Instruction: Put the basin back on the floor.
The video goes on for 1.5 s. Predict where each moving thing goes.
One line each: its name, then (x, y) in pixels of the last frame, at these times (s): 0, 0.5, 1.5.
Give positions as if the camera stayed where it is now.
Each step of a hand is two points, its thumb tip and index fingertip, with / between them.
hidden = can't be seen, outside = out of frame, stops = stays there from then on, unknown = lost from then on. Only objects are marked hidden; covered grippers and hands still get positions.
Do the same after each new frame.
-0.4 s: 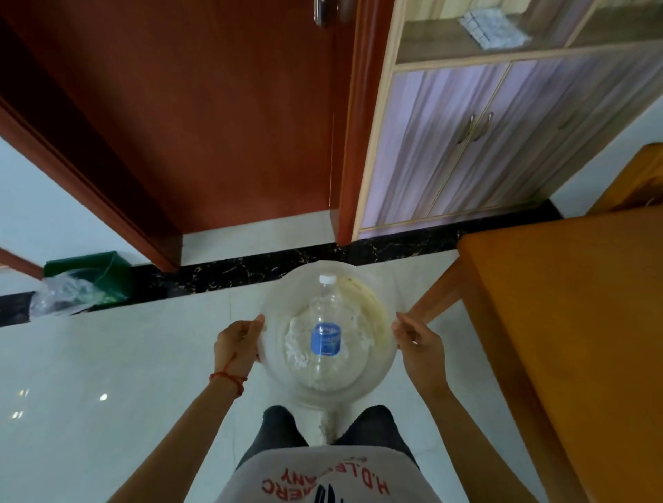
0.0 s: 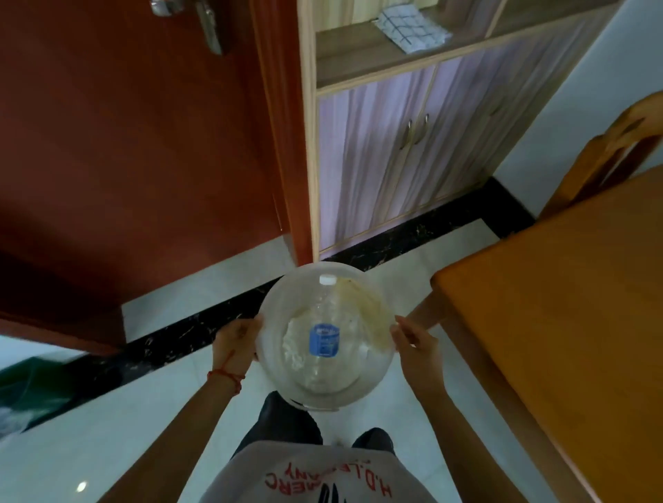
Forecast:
translucent plastic basin with bottle inside: (326, 336) (337, 266) (355, 282)
left hand: (260, 315)/(265, 330) (298, 230)/(295, 241) (332, 260)/(329, 263)
right hand: (397, 326)/(393, 316) (391, 285)/(392, 282) (387, 299)/(386, 301)

